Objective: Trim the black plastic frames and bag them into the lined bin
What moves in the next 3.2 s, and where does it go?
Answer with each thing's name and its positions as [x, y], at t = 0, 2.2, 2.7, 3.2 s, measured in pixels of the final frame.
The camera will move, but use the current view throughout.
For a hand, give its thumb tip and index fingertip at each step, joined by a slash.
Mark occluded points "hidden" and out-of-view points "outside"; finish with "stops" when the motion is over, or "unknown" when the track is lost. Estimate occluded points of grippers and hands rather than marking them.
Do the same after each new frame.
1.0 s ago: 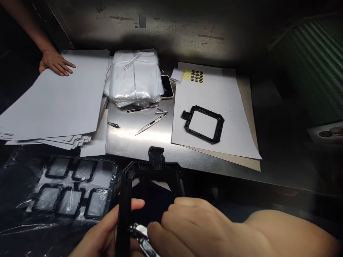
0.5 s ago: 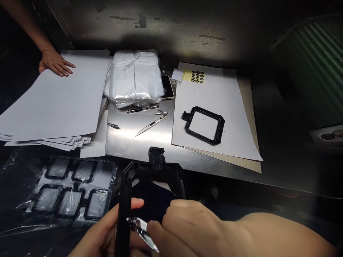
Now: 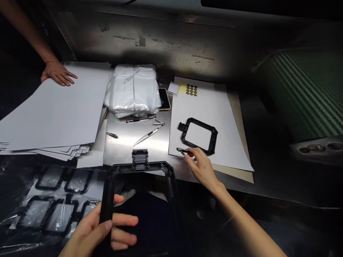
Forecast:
clear plastic bag: hidden [128, 88] [133, 140] [125, 172]
right hand: [187, 154]/[185, 151] [141, 88]/[141, 88] [115, 164]/[123, 164] [142, 144]/[148, 150]

